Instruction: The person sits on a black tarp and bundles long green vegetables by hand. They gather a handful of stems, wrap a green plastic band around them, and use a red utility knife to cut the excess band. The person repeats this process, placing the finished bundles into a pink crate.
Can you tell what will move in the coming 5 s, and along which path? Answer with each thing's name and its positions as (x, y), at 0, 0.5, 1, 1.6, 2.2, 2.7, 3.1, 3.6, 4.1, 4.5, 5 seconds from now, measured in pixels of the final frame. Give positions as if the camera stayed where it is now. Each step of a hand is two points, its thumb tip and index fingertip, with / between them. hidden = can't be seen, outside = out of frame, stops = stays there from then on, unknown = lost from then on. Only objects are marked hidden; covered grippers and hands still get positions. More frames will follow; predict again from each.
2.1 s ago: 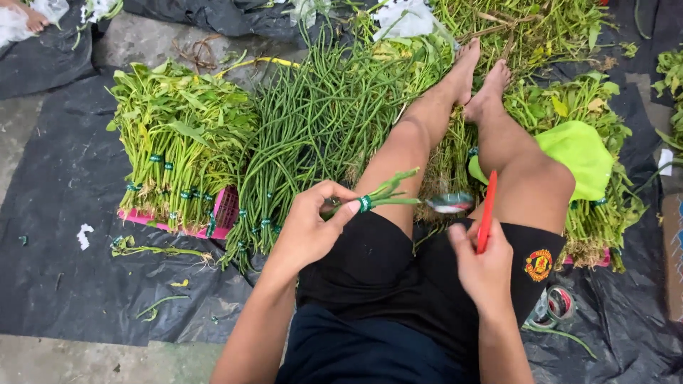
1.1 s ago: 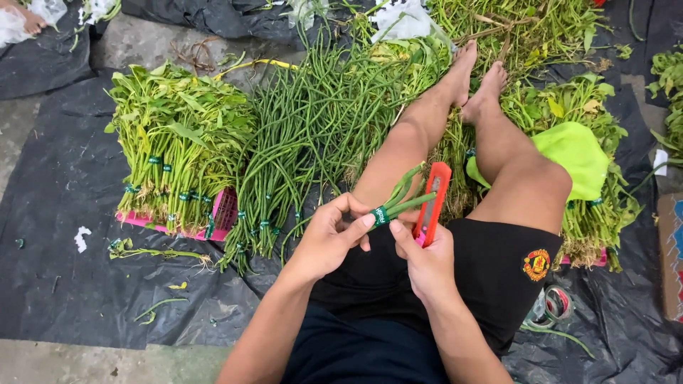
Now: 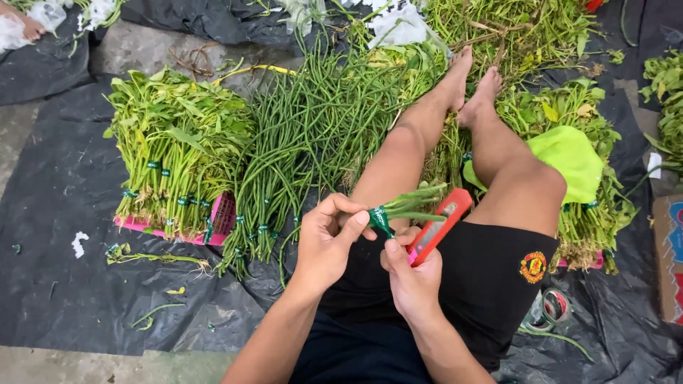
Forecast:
banded bundle of long beans: (379, 218) (381, 215) (384, 215) (403, 239) (407, 253) (393, 223) (364, 266) (268, 157) (237, 152) (278, 194) (278, 194)
red utility knife: (439, 227) (441, 220) (459, 218) (466, 228) (466, 216) (433, 212) (415, 227) (399, 234) (395, 239) (353, 266) (336, 284)
left hand: (365, 220)/(362, 216) (371, 225)/(364, 221) (374, 217)/(369, 216) (389, 243)/(389, 241) (390, 258)/(404, 235) (368, 236)/(374, 222) (336, 269)/(348, 254) (253, 167)/(233, 165) (233, 202)/(226, 193) (284, 243)/(273, 235) (330, 229)/(333, 226)
right hand: (391, 247)/(397, 243) (421, 239)/(414, 242) (404, 233)/(426, 240) (411, 246)/(426, 246) (397, 241)/(420, 243) (412, 221)/(401, 220) (377, 251)/(394, 262) (357, 249)/(379, 264) (367, 261)/(377, 269) (357, 281)/(357, 260) (392, 278)/(395, 262)

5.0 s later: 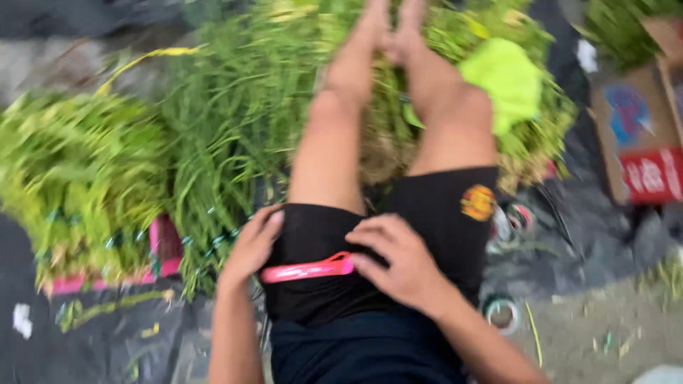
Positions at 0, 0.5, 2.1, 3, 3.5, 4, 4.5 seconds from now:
green tape roll: (502, 314) hidden hidden (318, 224) (309, 243) (306, 251) (307, 250)
handful of long beans: hidden hidden hidden (276, 115) (266, 103) (208, 161) (11, 305)
left hand: (278, 217)/(284, 210) (266, 222)/(272, 213) (259, 219)/(262, 205) (306, 121)/(271, 122) (265, 123)/(270, 127) (193, 163)/(206, 171) outside
right hand: (352, 259)/(350, 241) (487, 220)/(490, 225) (559, 191)/(549, 193) (322, 265)/(315, 259) (314, 283)/(301, 279) (308, 300)/(301, 288) (311, 304)/(304, 287)

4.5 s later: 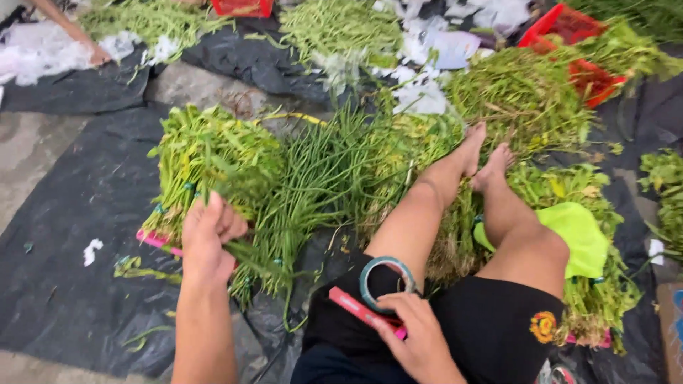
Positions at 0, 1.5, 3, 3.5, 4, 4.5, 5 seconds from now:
handful of long beans: (229, 219) (360, 153) (327, 161) (288, 145) (253, 131) (268, 217) (268, 217)
left hand: (212, 194)/(214, 215) (344, 148)/(362, 142) (310, 138)/(320, 134) unknown
right hand: (378, 326)/(379, 309) (344, 184)/(341, 165) (421, 185)/(441, 164) (430, 202)/(447, 183) (431, 206)/(442, 183) (445, 233)/(457, 204) (451, 239)/(457, 221)

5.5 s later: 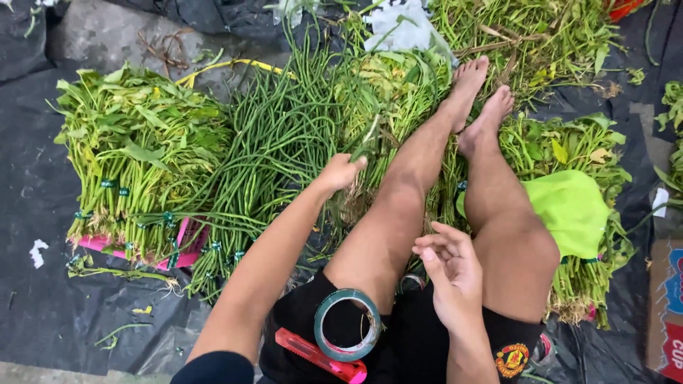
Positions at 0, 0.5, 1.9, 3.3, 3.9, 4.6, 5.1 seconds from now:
handful of curly long beans: (361, 151) (315, 155) (434, 320) (413, 348) (392, 328) (339, 318) (315, 349)
left hand: (361, 159)/(361, 169) (307, 140)/(315, 173) (357, 373)/(386, 373) (114, 253)/(125, 276) (275, 320)/(299, 318) (279, 306)/(308, 316) (209, 324)/(238, 358)
right hand: (426, 254)/(434, 227) (412, 263)/(425, 230) (463, 368)/(451, 341) (574, 363)/(552, 359) (505, 350)/(490, 334) (381, 367)/(360, 350) (456, 362)/(434, 359)

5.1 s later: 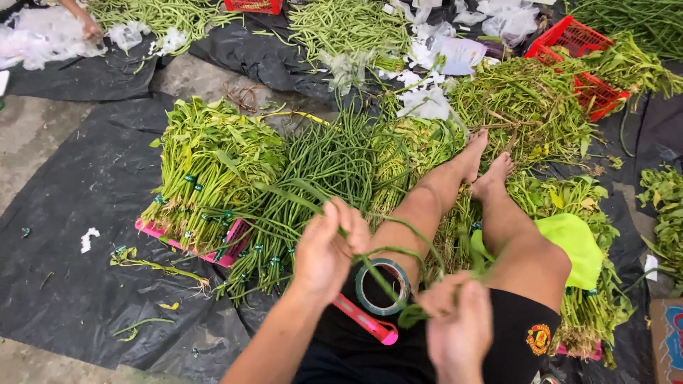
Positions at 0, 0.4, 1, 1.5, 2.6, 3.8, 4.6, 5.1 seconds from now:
handful of curly long beans: (379, 251) (405, 254) (434, 269) (447, 260) (395, 245) (387, 271) (415, 301) (362, 263)
broken piece of long bean: hidden hidden hidden hidden hidden (473, 230) (507, 243) (549, 248)
left hand: (330, 204)/(344, 227) (388, 223)/(415, 243) (422, 266)/(430, 297) (432, 285)/(433, 315) (381, 223)/(401, 232) (383, 261)/(376, 292) (425, 310)/(416, 337) (357, 255)/(360, 281)
right hand: (471, 285)/(455, 283) (455, 292)/(459, 292) (442, 270)/(441, 258) (431, 267)/(432, 240) (427, 280)/(411, 267) (470, 239)/(464, 230) (506, 262)/(490, 251) (552, 269)/(580, 250)

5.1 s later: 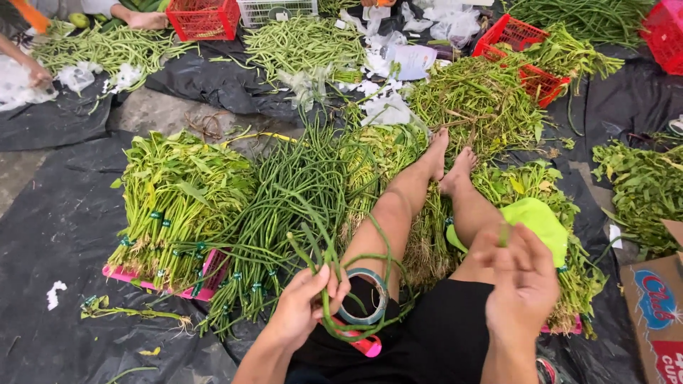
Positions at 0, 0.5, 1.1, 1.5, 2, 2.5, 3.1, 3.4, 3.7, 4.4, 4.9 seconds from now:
green tape roll: (361, 295) (361, 295) (361, 295) (361, 295) (361, 295) (361, 295) (361, 295) (361, 295) (361, 295) (341, 288) (337, 285)
handful of curly long beans: (333, 277) (333, 271) (350, 283) (363, 281) (364, 280) (368, 275) (343, 264) (339, 262) (315, 260) (260, 260) (326, 274)
left hand: (327, 270)/(333, 296) (325, 267)/(332, 293) (347, 278)/(354, 304) (363, 284)/(367, 309) (366, 284)/(373, 302) (362, 277)/(375, 294) (337, 260)/(353, 273) (333, 259)/(357, 266) (312, 258)/(335, 276) (240, 243)/(265, 258) (334, 284)/(323, 282)

